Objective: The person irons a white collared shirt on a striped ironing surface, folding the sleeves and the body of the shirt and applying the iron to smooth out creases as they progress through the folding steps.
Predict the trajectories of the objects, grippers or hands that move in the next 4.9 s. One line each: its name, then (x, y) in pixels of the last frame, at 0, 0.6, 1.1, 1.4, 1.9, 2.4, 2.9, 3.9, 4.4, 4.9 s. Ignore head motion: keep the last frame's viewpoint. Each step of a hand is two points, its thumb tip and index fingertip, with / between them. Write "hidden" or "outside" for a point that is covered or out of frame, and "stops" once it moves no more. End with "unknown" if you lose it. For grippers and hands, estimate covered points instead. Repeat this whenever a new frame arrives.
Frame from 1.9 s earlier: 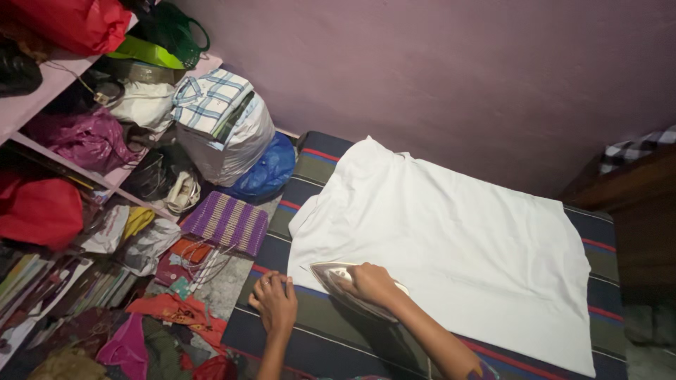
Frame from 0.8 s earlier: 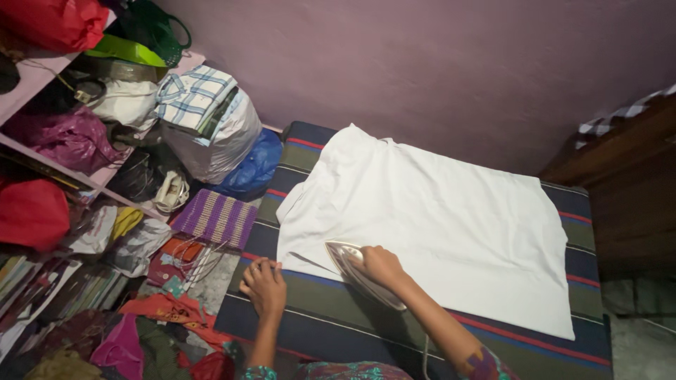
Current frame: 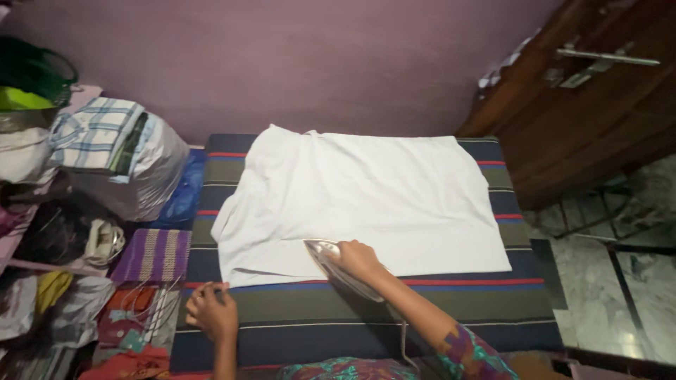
white collared shirt: (357, 206) (357, 206) (357, 206) (357, 206) (357, 206) (357, 206) (370, 216) (372, 218) (371, 251) (366, 253)
white electric iron: (344, 269) (446, 278) (487, 282) (519, 283) (559, 320) (565, 314) stops
left hand: (225, 285)/(215, 285) (241, 290)/(228, 280) (337, 293)/(327, 269) (338, 294)/(328, 272) (334, 292)/(326, 272) (326, 292)/(326, 274) (294, 277)/(301, 258) (278, 280)/(292, 260) (285, 325)/(287, 301) (273, 343)/(280, 296)
right hand: (324, 255)/(341, 258) (437, 251)/(448, 259) (480, 256)/(492, 263) (518, 255)/(527, 262) (559, 291)/(568, 299) (466, 296)/(470, 283) (446, 276)/(440, 258) (488, 293)/(474, 261) (501, 336)/(479, 300) (497, 237)/(508, 218)

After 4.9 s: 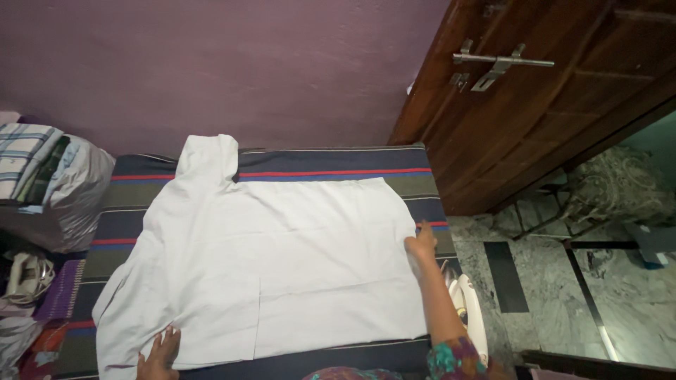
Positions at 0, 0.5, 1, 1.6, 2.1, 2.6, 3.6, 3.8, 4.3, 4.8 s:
left hand: (172, 370)/(183, 318) (186, 361)/(188, 320) (170, 366)/(181, 319) (272, 330)/(272, 304) (319, 338)/(319, 311) (317, 336)/(315, 305) (305, 288)/(290, 263) (284, 285)/(275, 267) (216, 293)/(205, 277) (140, 273)/(122, 270)
right hand: (409, 237)/(421, 217) (406, 241)/(411, 231) (416, 258)/(423, 251) (408, 217)/(412, 209) (390, 197)/(386, 187) (318, 268)/(315, 251) (346, 228)/(350, 208) (364, 214)/(375, 195) (313, 237)/(318, 215) (373, 243)/(381, 233)

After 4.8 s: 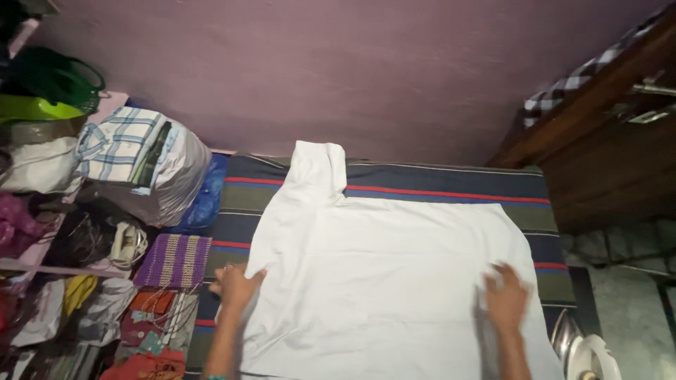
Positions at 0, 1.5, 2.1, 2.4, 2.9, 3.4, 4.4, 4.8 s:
white electric iron: (583, 350) (339, 294) (304, 265) (305, 267) (300, 250) (345, 253) (405, 254) (462, 256)
left hand: (262, 272)/(244, 266) (243, 265)/(238, 272) (240, 257)/(238, 263) (254, 237)/(249, 240) (248, 235)/(245, 242) (247, 235)/(243, 241) (316, 255)/(302, 232) (318, 257)/(303, 233)
right hand: (489, 278)/(498, 268) (316, 279)/(332, 273) (276, 248)/(300, 253) (277, 253)/(301, 258) (274, 233)/(295, 239) (329, 230)/(349, 236) (402, 226)/(417, 236) (457, 225)/(470, 237)

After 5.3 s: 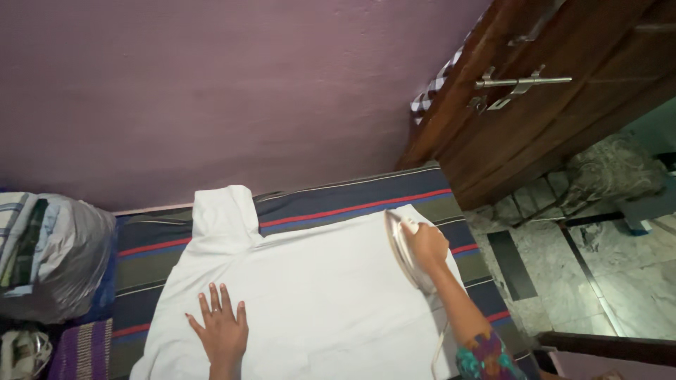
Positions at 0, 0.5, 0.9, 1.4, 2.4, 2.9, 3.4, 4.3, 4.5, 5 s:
white collared shirt: (301, 304) (301, 304) (301, 304) (301, 304) (301, 304) (299, 313) (307, 327) (318, 326) (318, 322) (322, 327)
white electric iron: (413, 251) (447, 257) (447, 231) (509, 288) (525, 322) stops
left hand: (242, 305)/(221, 285) (245, 303)/(224, 287) (276, 309)/(248, 299) (283, 315)/(256, 301) (250, 301)/(235, 292) (191, 272)/(167, 272) (169, 312)/(170, 317) (184, 352)/(181, 356) (187, 348)/(177, 350) (190, 347)/(182, 347)
right hand: (402, 226)/(417, 234) (430, 232)/(445, 242) (431, 207)/(447, 218) (491, 258)/(507, 264) (458, 253)/(459, 248) (404, 223)/(399, 217) (431, 262)/(426, 256) (443, 298)/(439, 292) stops

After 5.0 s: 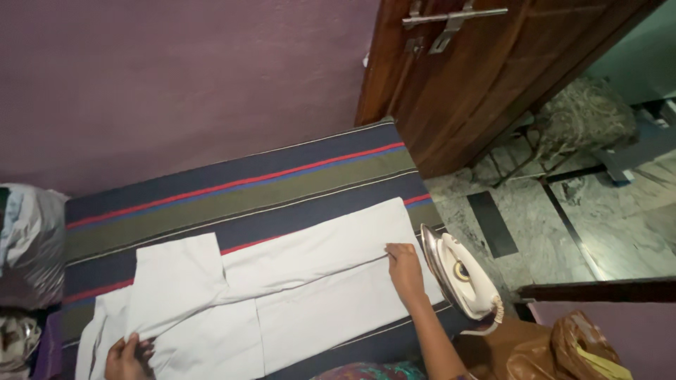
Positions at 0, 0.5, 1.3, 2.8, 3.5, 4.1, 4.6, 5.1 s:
white collared shirt: (264, 296) (253, 298) (253, 298) (248, 314) (238, 315) (245, 319) (262, 315) (260, 314)
left hand: (135, 327)/(129, 328) (166, 336)/(132, 336) (222, 327)/(209, 312) (118, 331)/(108, 328) (135, 345)/(138, 344) (135, 332)/(129, 324) (148, 304)/(144, 310) (152, 302)/(138, 306)
right hand: (390, 256)/(385, 249) (353, 258)/(346, 248) (350, 238)/(357, 217) (197, 265)/(216, 236) (235, 310)/(250, 293) (233, 304)/(231, 276) (251, 301)/(253, 271) (235, 317)/(230, 297)

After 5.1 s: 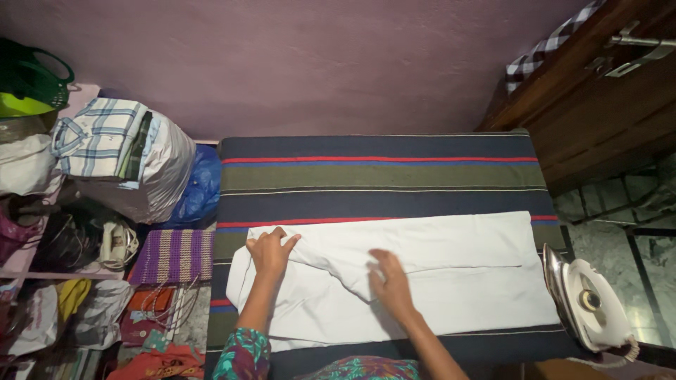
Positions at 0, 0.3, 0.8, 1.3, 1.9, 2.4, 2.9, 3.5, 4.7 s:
left hand: (298, 238)/(284, 237) (295, 240)/(284, 233) (315, 273)/(302, 250) (316, 275)/(301, 249) (316, 261)/(311, 255) (335, 269)/(334, 261) (338, 260)/(324, 243) (342, 257)/(327, 233) (384, 252)/(367, 225)
right hand: (373, 273)/(373, 254) (378, 267)/(381, 248) (383, 251)/(380, 236) (388, 252)/(383, 232) (361, 295)/(356, 288) (384, 260)/(380, 243) (393, 269)/(386, 247) (367, 241)/(376, 222) (580, 274)/(614, 261)

